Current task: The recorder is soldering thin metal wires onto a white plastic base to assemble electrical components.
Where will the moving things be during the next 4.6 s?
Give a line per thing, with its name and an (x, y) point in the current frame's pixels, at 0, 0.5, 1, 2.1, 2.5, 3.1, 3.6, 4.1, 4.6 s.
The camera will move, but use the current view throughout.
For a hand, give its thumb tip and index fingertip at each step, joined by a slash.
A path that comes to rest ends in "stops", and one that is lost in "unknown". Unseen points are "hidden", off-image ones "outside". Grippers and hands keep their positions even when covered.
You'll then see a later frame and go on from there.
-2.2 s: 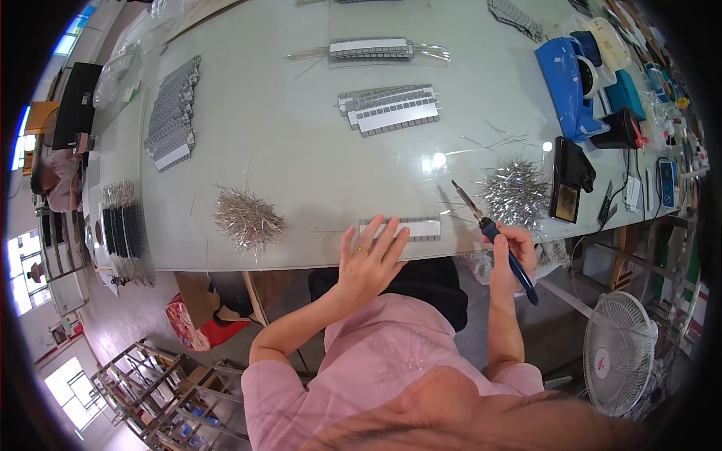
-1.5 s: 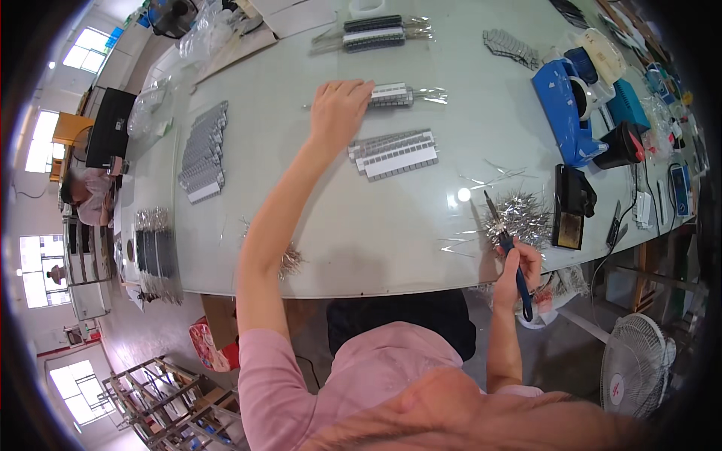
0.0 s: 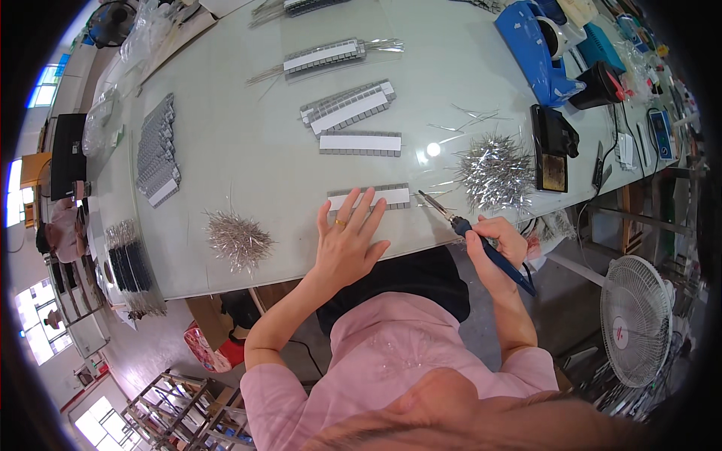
left hand: (384, 241)/(382, 203) (384, 243)/(383, 203) (376, 246)/(369, 208) (375, 246)/(368, 210) (373, 246)/(363, 208) (371, 245)/(360, 208) (372, 245)/(360, 208) (376, 246)/(361, 209) (356, 237)/(333, 198)
right hand: (470, 234)/(475, 231) (460, 230)/(469, 228) (454, 238)/(463, 237) (460, 235)/(466, 236) (464, 238)/(470, 237) (457, 235)/(464, 235) (466, 226)/(471, 227) (457, 232)/(466, 229) (476, 227)/(483, 223)

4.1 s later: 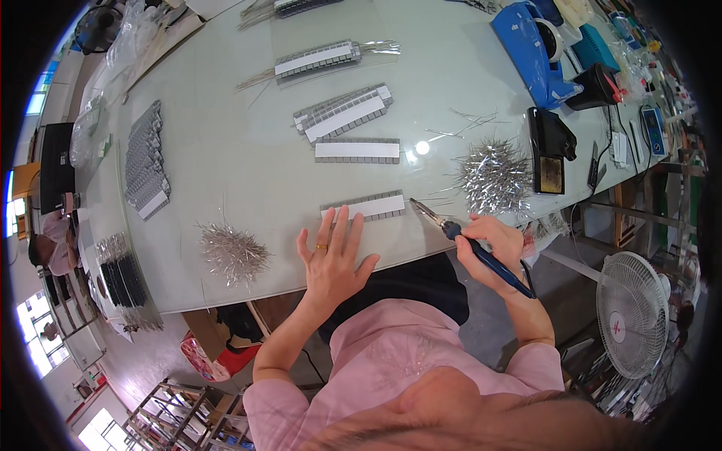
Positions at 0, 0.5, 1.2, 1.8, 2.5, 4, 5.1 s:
blue-handled soldering iron: (459, 236) (475, 232) (424, 238) (378, 239) (371, 240) (472, 204) (477, 198)
white and grey plastic base strip: (363, 209) (363, 208) (363, 208) (363, 208) (363, 208) (357, 263) (315, 59)
thin metal wire: hidden hidden (293, 219) (308, 218) (302, 220) hidden hidden
left hand: (373, 253)/(358, 217) (354, 246)/(329, 207) (312, 247)/(299, 216) (321, 248)/(310, 217) (321, 253)/(308, 222) (364, 275)/(361, 253) (353, 202)/(360, 164)
right hand: (457, 238)/(466, 236) (475, 232)/(483, 228) (426, 238)/(432, 233) (378, 241)/(384, 235) (371, 241)/(375, 237) (464, 211)/(483, 205) (470, 204)/(486, 200)

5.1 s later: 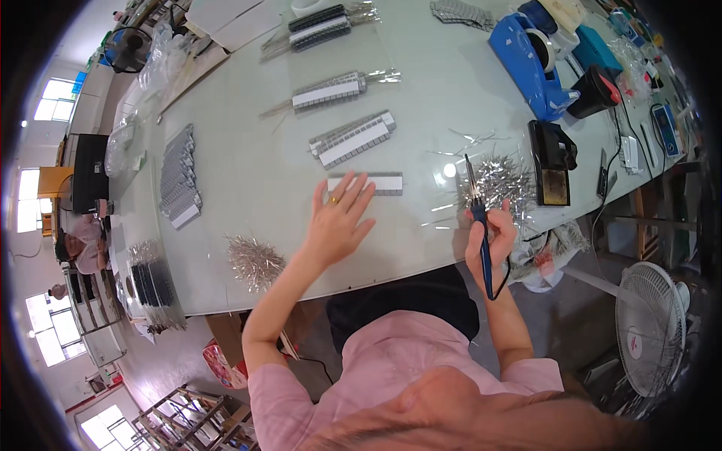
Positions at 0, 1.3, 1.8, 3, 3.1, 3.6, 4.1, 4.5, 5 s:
blue-handled soldering iron: (479, 215) (461, 259) (488, 259) (413, 263) (411, 262) (393, 259) (384, 259) (388, 257) (477, 232)
white and grey plastic base strip: (365, 184) (380, 231) (385, 231) (385, 231) (385, 231) (385, 231) (385, 231) (385, 231) (378, 234)
thin metal wire: hidden hidden hidden (310, 244) (313, 244) (326, 242) (325, 241) (324, 241) (319, 241)
left hand: (366, 221)/(371, 187) (388, 271)/(387, 236) (360, 273)/(342, 241) (356, 270)/(323, 239) (356, 270)/(324, 239) (361, 271)/(336, 239) unknown
right hand: (473, 221)/(488, 217) (462, 259)/(465, 254) (490, 259)/(492, 254) (417, 264)/(422, 256) (416, 264)/(416, 257) (398, 263)/(397, 256) (389, 261)/(388, 255) (390, 258)/(392, 253) (480, 238)/(485, 224)

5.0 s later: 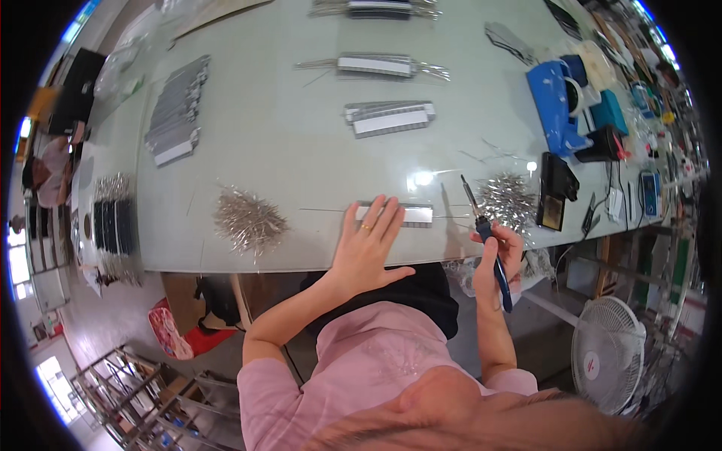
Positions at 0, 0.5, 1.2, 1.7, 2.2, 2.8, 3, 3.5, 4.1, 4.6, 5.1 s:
blue-handled soldering iron: (486, 233) (463, 223) (440, 251) (402, 268) (400, 261) (398, 260) (400, 259) (397, 258) (397, 259) (393, 258) (416, 257)
white and grey plastic base strip: (394, 214) (386, 232) stops
thin metal wire: (325, 210) hidden hidden (331, 230) stops
left hand: (410, 269)/(399, 210) (387, 273)/(383, 228) (341, 265)/(342, 227) (348, 263)/(343, 228) (350, 262)/(341, 229) (348, 259)/(340, 226) (348, 260)/(342, 227) (349, 261)/(342, 227) (348, 264)/(344, 228) (348, 265)/(344, 228) (348, 269)/(341, 240)
right hand: (489, 239)/(495, 228) (454, 231)/(469, 220) (440, 259)/(448, 250) (401, 271)/(406, 265) (403, 263)/(407, 260) (401, 262)/(404, 258) (401, 263)/(407, 258) (399, 260)/(403, 255) (399, 262)/(404, 256) (397, 260)/(400, 256) (418, 257)/(422, 253)

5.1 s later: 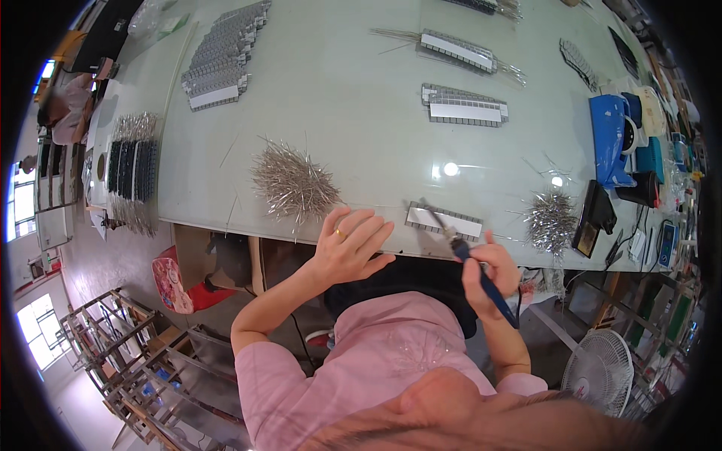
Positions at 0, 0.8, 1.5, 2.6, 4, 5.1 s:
blue-handled soldering iron: (466, 255) (455, 258) (445, 252) (451, 250) (456, 246) (455, 254)
left hand: (389, 252)/(391, 222) (387, 242)/(388, 205) (388, 244)/(389, 207) (404, 249)/(403, 223) (406, 249)/(404, 223) (400, 236)/(394, 207)
right hand: (467, 256)/(473, 253) (454, 262)/(462, 256) (446, 254)/(453, 251) (448, 252)/(458, 249) (455, 248)/(461, 244) (454, 257)/(462, 252)

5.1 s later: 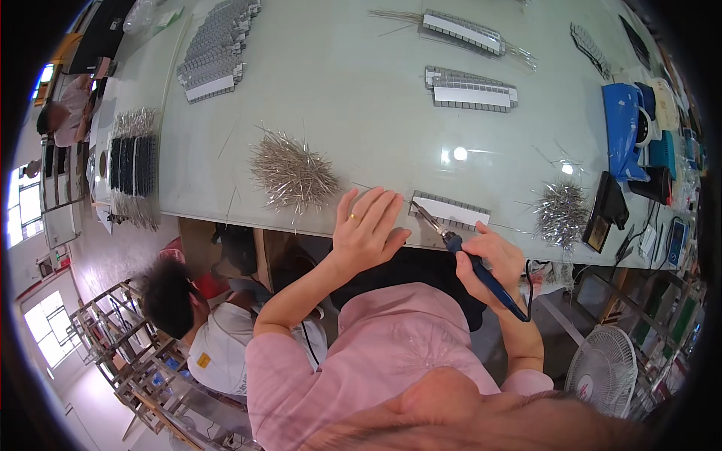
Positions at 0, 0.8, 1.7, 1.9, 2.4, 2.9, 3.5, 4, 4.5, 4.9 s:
blue-handled soldering iron: (460, 248) (453, 243) (469, 231) (496, 228) (517, 233) (547, 226) (551, 219) (546, 219) (524, 212) (503, 222)
white and grey plastic base strip: (451, 211) (451, 211) (447, 209) (449, 210) (447, 211) (444, 250) (462, 32) (470, 31) stops
white and grey plastic base strip: (472, 96) (472, 96) (472, 96) (472, 96) (472, 96) (472, 96) (472, 96) (474, 95) (445, 180) (439, 201)
left hand: (405, 227)/(398, 197) (402, 231)/(399, 199) (408, 260)/(411, 242) (428, 261)/(435, 233) (444, 253)/(453, 210) (426, 250)/(445, 240) (452, 32)/(464, 23) (463, 108)/(477, 82) (431, 194)/(452, 167) (429, 236)/(445, 200)
right hand: (460, 250)/(468, 246) (455, 245)/(462, 241) (472, 227)/(473, 229) (505, 225)/(507, 224) (506, 240)/(521, 235) (541, 232)/(558, 225) (545, 224)/(557, 222) (538, 224)/(553, 223) (512, 219)/(534, 212) (488, 226)/(513, 221)

